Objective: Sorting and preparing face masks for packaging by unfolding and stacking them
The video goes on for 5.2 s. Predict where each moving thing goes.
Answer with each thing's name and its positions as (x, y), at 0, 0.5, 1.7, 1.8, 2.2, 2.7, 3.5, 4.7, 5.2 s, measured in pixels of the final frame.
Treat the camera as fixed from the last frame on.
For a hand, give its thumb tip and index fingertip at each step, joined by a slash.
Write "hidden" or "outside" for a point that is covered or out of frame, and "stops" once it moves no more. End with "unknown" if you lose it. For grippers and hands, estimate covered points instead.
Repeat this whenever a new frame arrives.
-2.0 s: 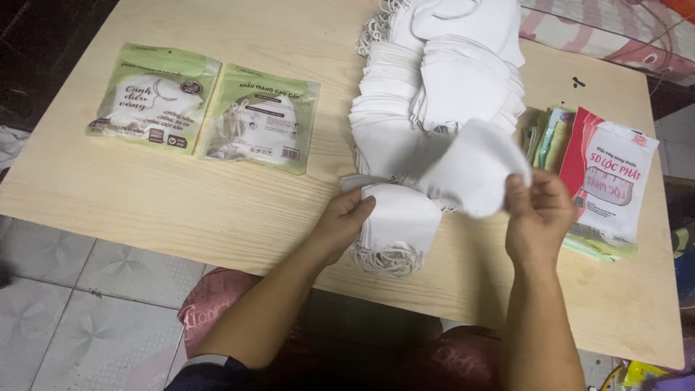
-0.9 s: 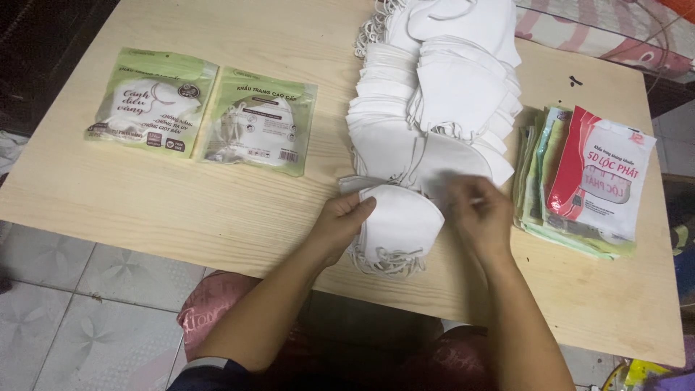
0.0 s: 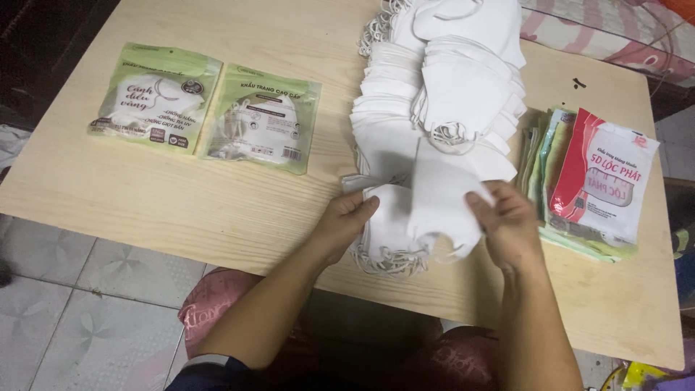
stack of white face masks: (389, 228) (398, 232) (391, 231) (396, 234) (402, 230) (390, 227) (451, 172) (456, 169) (456, 169)
bundle of white face masks: hidden hidden hidden hidden hidden (332, 156) (380, 207) (403, 239) (401, 241)
white face mask: (445, 202) (406, 222) hidden hidden hidden hidden hidden hidden hidden
white face mask: hidden (459, 172) (440, 208) (428, 212) (404, 222) hidden hidden hidden hidden
left hand: (376, 196)/(386, 195) (380, 200)/(389, 196) (378, 211)/(378, 176) (377, 207)/(387, 191) (375, 202)/(374, 216) (295, 158)/(297, 142) (351, 191)/(358, 183) (377, 211)/(392, 209) (383, 213)/(395, 213)
right hand: (468, 194)/(470, 190) (423, 210)/(425, 212) (466, 197)/(465, 195) (450, 198)/(449, 196) (428, 202)/(428, 203) (387, 229)/(407, 190) (443, 186)/(480, 154) (413, 226)/(414, 224) (405, 222)/(409, 221)

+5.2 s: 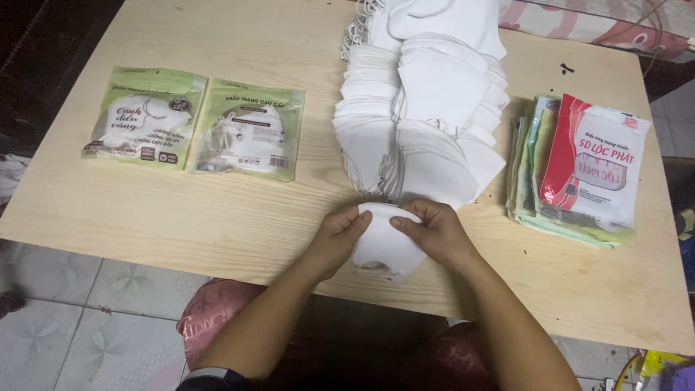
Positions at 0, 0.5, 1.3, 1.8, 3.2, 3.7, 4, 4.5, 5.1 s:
bundle of white face masks: (389, 239) (387, 234) (374, 225) (383, 230) (385, 237) (385, 235) (384, 234) (384, 233) (370, 227)
white face mask: hidden hidden (450, 185) (396, 228) hidden hidden hidden hidden hidden
white face mask: hidden hidden hidden hidden hidden hidden hidden (430, 188) (425, 210)
left hand: (368, 213)/(382, 212) (365, 212)/(377, 208) (354, 205)/(366, 200) (356, 205)/(369, 198) (359, 208)/(372, 205) (364, 209)/(374, 205) (362, 209)/(372, 204) (361, 208)/(371, 203) (358, 205)/(368, 200)
right hand: (392, 221)/(396, 219) (439, 187)/(454, 163) (477, 182)/(490, 177) (414, 213)/(415, 204) (401, 218)/(402, 212) (437, 184)/(451, 166) (448, 185)/(464, 168) (459, 178)/(458, 176) (450, 196)/(451, 190)

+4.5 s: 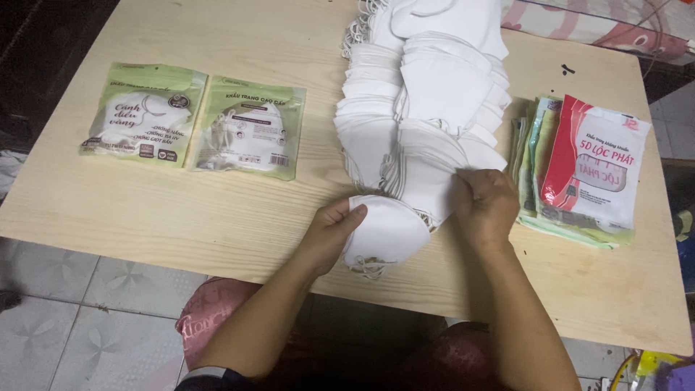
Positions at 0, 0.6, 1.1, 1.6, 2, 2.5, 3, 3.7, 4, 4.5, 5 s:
bundle of white face masks: (386, 231) (372, 225) (384, 231) (387, 230) (386, 229) (386, 229) (373, 227) (384, 232) stops
white face mask: (432, 187) (427, 209) (392, 229) hidden hidden hidden hidden hidden hidden hidden hidden
white face mask: hidden hidden hidden hidden hidden (431, 184) (438, 198) (392, 230) hidden hidden hidden
right hand: (462, 177)/(461, 175) (453, 195)/(453, 189) (407, 212)/(408, 209) (452, 189)/(466, 171) (465, 179)/(463, 174) (445, 188)/(458, 173) (470, 181)/(481, 178) (404, 215)/(409, 208) (439, 192)/(455, 169) (439, 193)/(452, 173) (447, 186)/(454, 178)

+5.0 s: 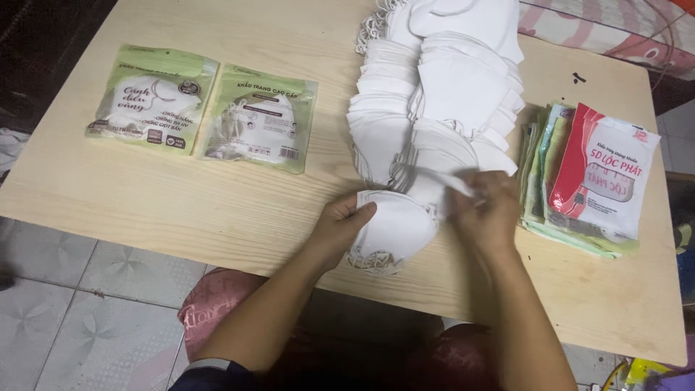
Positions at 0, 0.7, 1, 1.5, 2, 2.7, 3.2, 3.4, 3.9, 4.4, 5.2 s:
bundle of white face masks: (393, 226) (393, 229) (393, 229) (394, 228) (385, 228) (393, 230) (396, 229) (396, 228) (378, 227) (392, 231) (394, 228)
white face mask: (441, 187) (406, 228) hidden hidden hidden hidden hidden hidden hidden hidden hidden
white face mask: hidden hidden hidden (440, 182) (451, 200) (401, 227) hidden hidden hidden hidden hidden
white face mask: hidden hidden hidden hidden hidden hidden hidden (433, 186) (427, 223) (400, 229) hidden
right hand: (458, 187)/(465, 180) (415, 222)/(421, 215) (425, 204)/(430, 197) (452, 187)/(465, 177) (480, 184)/(494, 179) (422, 209)/(425, 205) (454, 183)/(462, 176) (450, 181)/(457, 178) (444, 203)/(451, 192) (410, 213)/(413, 206) (449, 186)/(464, 180)

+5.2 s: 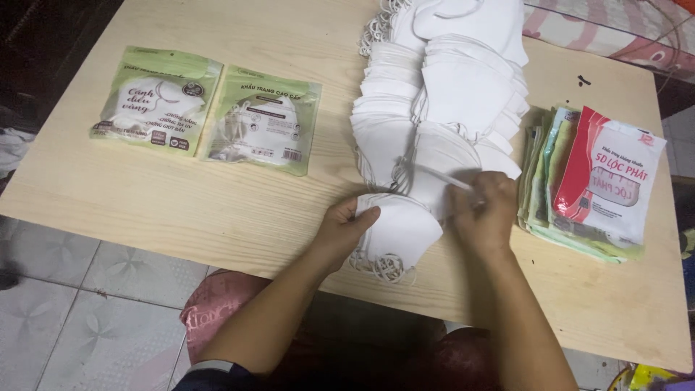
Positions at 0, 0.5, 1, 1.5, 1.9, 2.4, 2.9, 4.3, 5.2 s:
bundle of white face masks: (396, 230) (391, 233) (396, 235) (395, 231) (385, 227) (403, 231) (403, 231) (413, 222) (377, 253)
white face mask: (441, 185) (421, 231) (404, 233) hidden hidden hidden hidden hidden hidden
left hand: (378, 209)/(381, 205) (375, 205)/(378, 202) (384, 214)/(388, 208) (384, 206)/(385, 200) (375, 202)/(340, 169) (371, 195)/(393, 195) (371, 208)/(393, 219) (396, 213)/(393, 190) (364, 196)/(382, 209)
right hand: (452, 189)/(468, 183) (423, 219)/(429, 212) (410, 227)/(415, 218) (403, 233)/(411, 188) (429, 218)/(418, 198) (410, 247)/(405, 230) (406, 241)/(407, 229) (431, 225)/(443, 209) (396, 261)/(393, 241)

